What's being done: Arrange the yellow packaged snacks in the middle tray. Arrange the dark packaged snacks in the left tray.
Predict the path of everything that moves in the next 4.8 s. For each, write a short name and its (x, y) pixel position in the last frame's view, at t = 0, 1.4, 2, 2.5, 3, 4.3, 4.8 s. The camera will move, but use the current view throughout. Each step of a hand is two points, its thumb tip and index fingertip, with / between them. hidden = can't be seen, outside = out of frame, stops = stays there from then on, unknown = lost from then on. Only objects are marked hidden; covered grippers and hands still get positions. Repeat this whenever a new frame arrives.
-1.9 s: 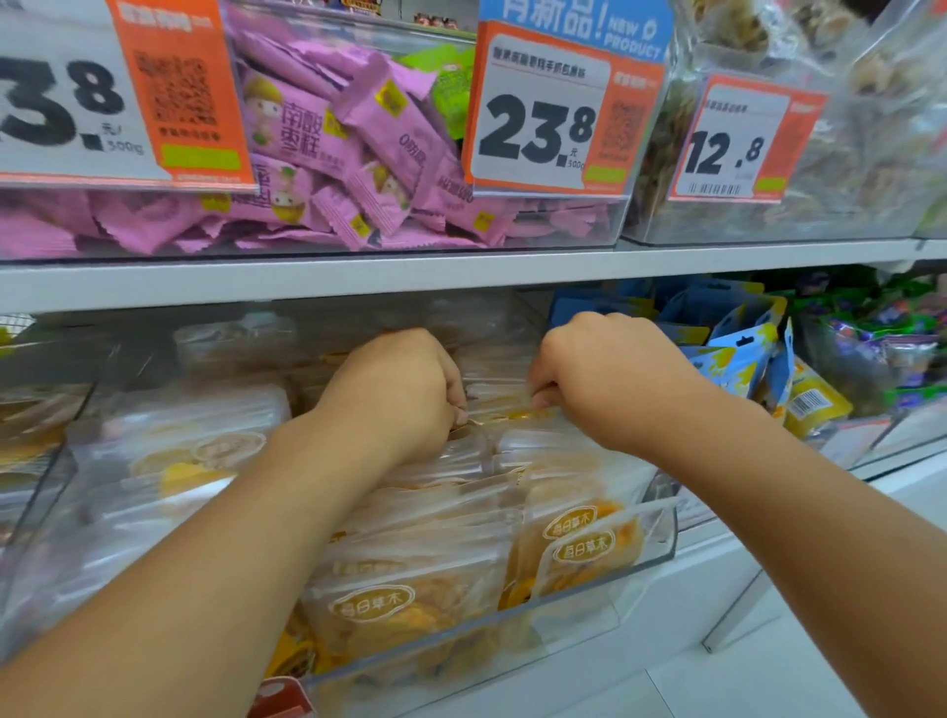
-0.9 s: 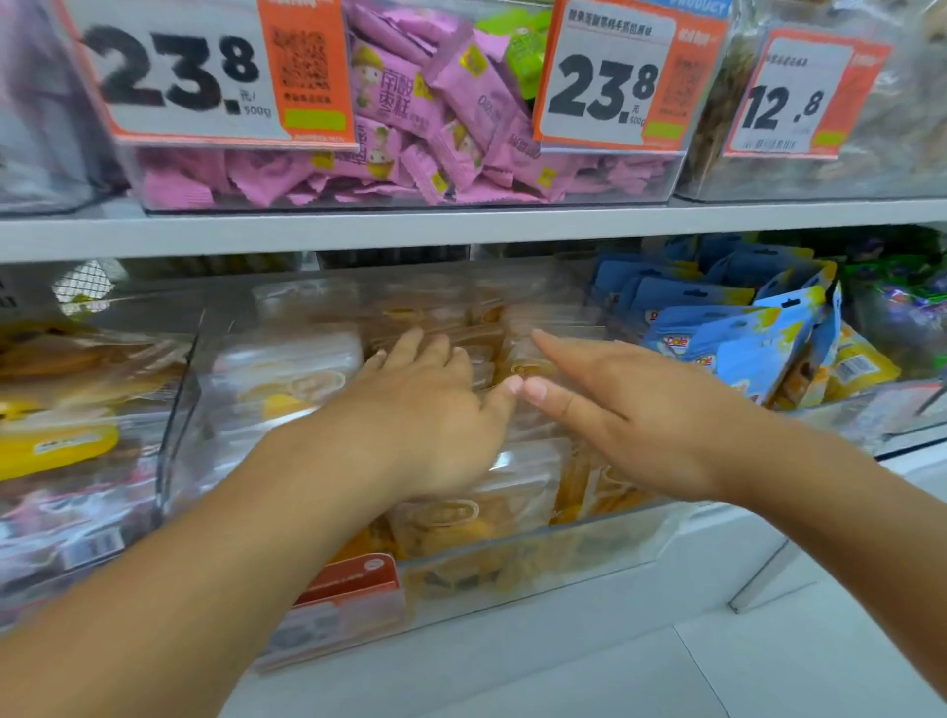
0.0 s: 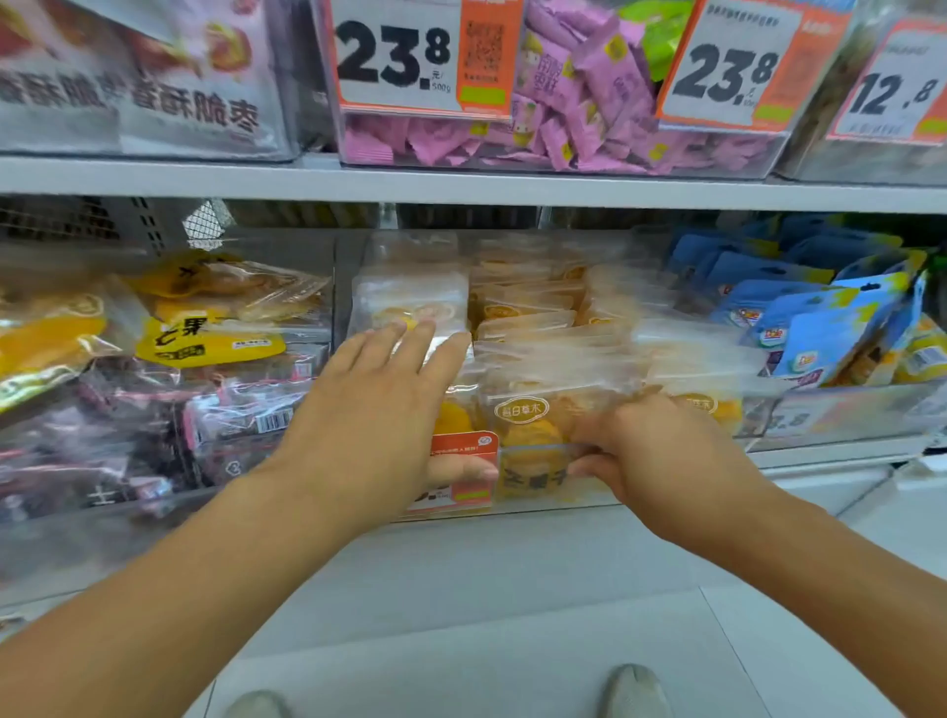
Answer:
yellow dried mango pouch: (222, 329) (222, 329) (222, 329) (173, 293) (174, 293) (343, 458) (485, 276)
dried mango pouch with barcode: hidden hidden hidden hidden (165, 309) (301, 315) (262, 299)
left hand: (505, 465)/(467, 319) (500, 504)/(457, 448) (97, 372)/(59, 276) (84, 367)/(90, 300) (131, 341)/(95, 271) (357, 425)/(375, 354) unknown
right hand: (562, 453)/(567, 450) (545, 472)/(560, 458) (221, 393)/(207, 317) (160, 343)/(189, 336) (221, 274)/(212, 287) (401, 315)/(401, 276) (590, 193)/(608, 171)

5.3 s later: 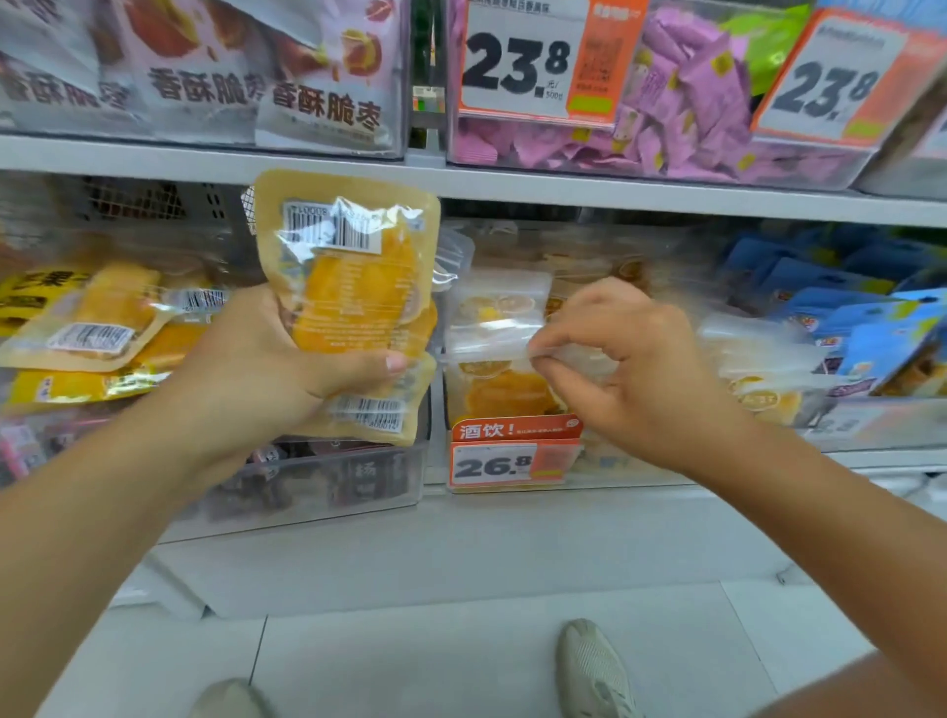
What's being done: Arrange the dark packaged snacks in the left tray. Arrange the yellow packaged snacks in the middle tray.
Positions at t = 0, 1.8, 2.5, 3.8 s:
yellow dried mango pouch: (506, 382) hidden (540, 392) (540, 392)
dried mango pouch with barcode: (349, 274) (557, 266) (542, 278) (939, 319)
dried mango pouch with pale back: (377, 388) (637, 391) (620, 412) hidden
left hand: (413, 360)/(374, 323) (588, 349)/(546, 337) (560, 352)/(547, 335) (775, 428)/(736, 383)
right hand: (537, 354)/(525, 347) (672, 355)/(653, 358) (643, 386)/(672, 394) (922, 350)/(887, 336)

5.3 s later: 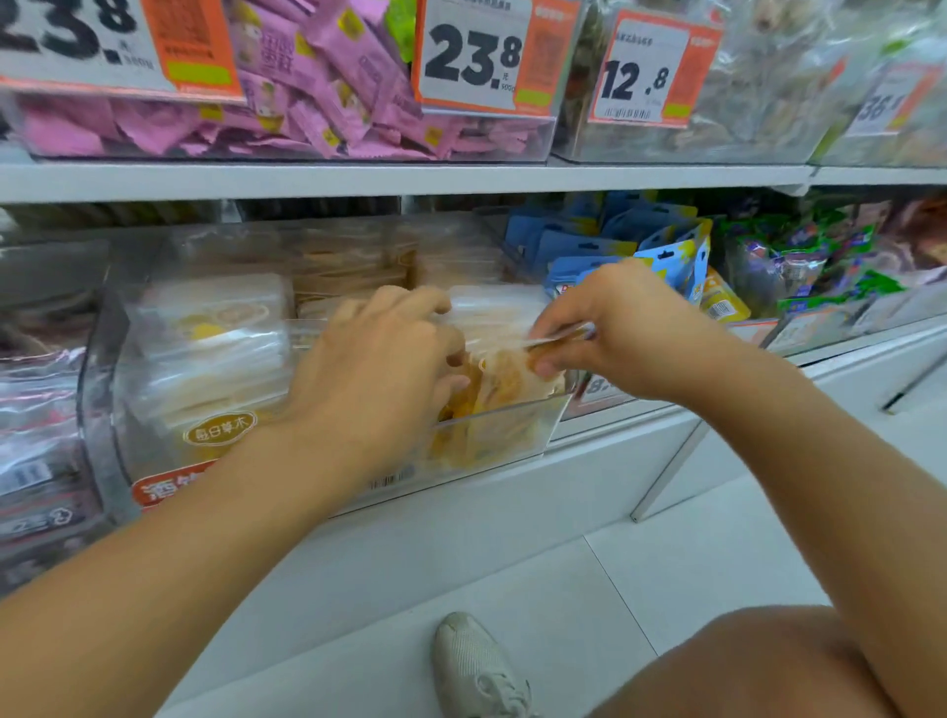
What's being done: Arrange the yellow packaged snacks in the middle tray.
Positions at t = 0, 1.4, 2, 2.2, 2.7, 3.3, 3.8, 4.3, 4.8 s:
dried mango pouch with barcode: (506, 388) (456, 417) hidden hidden hidden hidden hidden hidden hidden
clear and yellow mango pouch: hidden hidden outside outside outside outside (260, 248) (182, 367) (203, 436)
left hand: (475, 369)/(468, 350) (291, 309)/(295, 256) outside outside outside outside (265, 318)/(247, 251) (147, 431)/(157, 424) (182, 418)/(163, 403)
right hand: (534, 369)/(525, 344) (292, 285)/(313, 256) outside outside outside (144, 294)/(154, 250) (308, 216)/(302, 193) (244, 339)/(255, 349) (238, 439)/(279, 434)

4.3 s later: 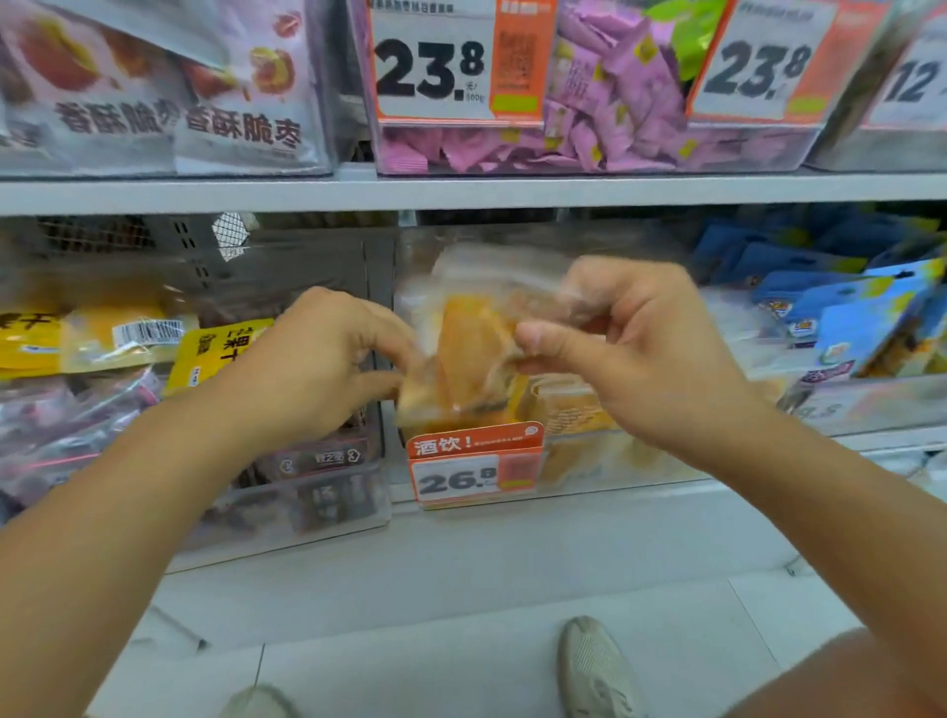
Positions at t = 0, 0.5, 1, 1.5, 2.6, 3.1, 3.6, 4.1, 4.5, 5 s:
clear and yellow mango pouch: (466, 348) (462, 408) (467, 410) hidden hidden (494, 407) stops
yellow dried mango pouch: (222, 352) (222, 352) (222, 352) (252, 347) (716, 321) (592, 415) (581, 432) (582, 435) hidden hidden
dried mango pouch with barcode: (126, 326) (126, 326) (126, 326) (126, 326) (126, 326) (126, 326) (126, 326) (126, 326) (126, 326) (104, 335)
bunch of yellow mango pouches: (30, 338) (30, 338) (30, 338) (30, 338) (30, 338) (30, 338) (30, 338) (30, 338) (30, 338) (43, 324)
left hand: (422, 398)/(439, 393) (465, 390)/(451, 376) (455, 411)/(440, 395) (248, 397)/(223, 302) (608, 424)/(587, 366) (539, 396)/(514, 383) (535, 404)/(494, 382) (536, 408)/(506, 387) (44, 297)/outside (46, 369)/(26, 345)
right hand: (525, 329)/(540, 339) (484, 414)/(513, 415) (450, 371)/(470, 373) (334, 337)/(305, 339) (797, 310)/(787, 273) (625, 377)/(627, 367) (597, 425)/(609, 413) (562, 398)/(577, 390) (95, 380)/(121, 310) (55, 328)/(82, 316)

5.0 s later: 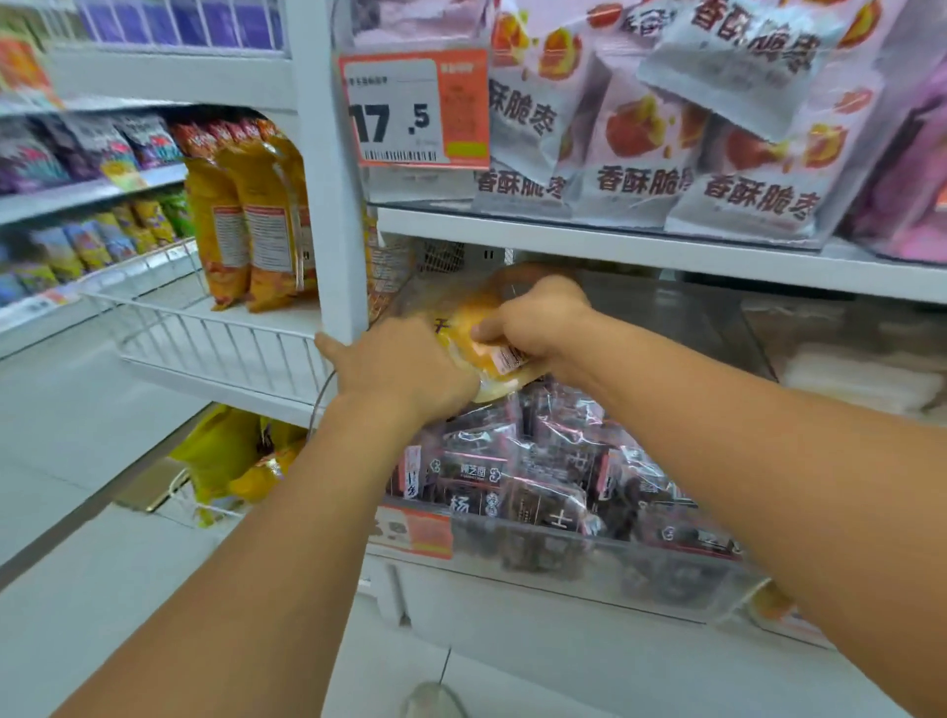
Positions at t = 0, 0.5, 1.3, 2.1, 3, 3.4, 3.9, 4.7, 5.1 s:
dried mango pouch with barcode: (491, 348) (663, 408) (663, 418) outside outside outside outside outside outside
bunch of yellow mango pouches: (436, 326) (531, 337) (485, 318) (572, 408) stops
left hand: (451, 367)/(431, 342) (523, 352)/(520, 339) (532, 329)/(455, 279) outside outside outside outside outside outside
right hand: (468, 336)/(489, 330) (651, 395)/(700, 325) (656, 394)/(699, 305) outside outside outside outside outside outside

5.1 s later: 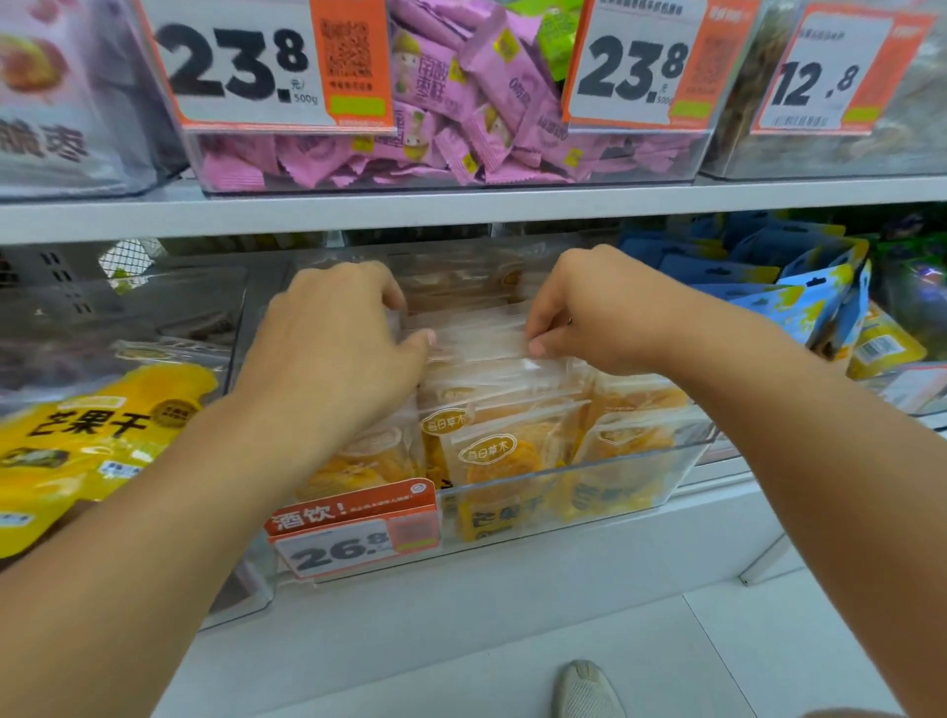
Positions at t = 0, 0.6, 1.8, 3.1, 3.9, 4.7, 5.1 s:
clear-topped mango pouch: hidden (497, 335) (486, 355) (492, 341) (581, 352) (578, 344) hidden
left hand: (433, 326)/(407, 316) (434, 333)/(426, 336) (438, 331)/(416, 338) (436, 348)/(424, 360) (422, 346)/(432, 359) (421, 380)/(434, 381) (461, 375)/(449, 352)
right hand: (530, 347)/(524, 346) (517, 300)/(512, 277) (474, 333)/(477, 336) (526, 306)/(522, 307) (621, 310)/(577, 318) (628, 348)/(593, 359) (542, 348)/(533, 336)

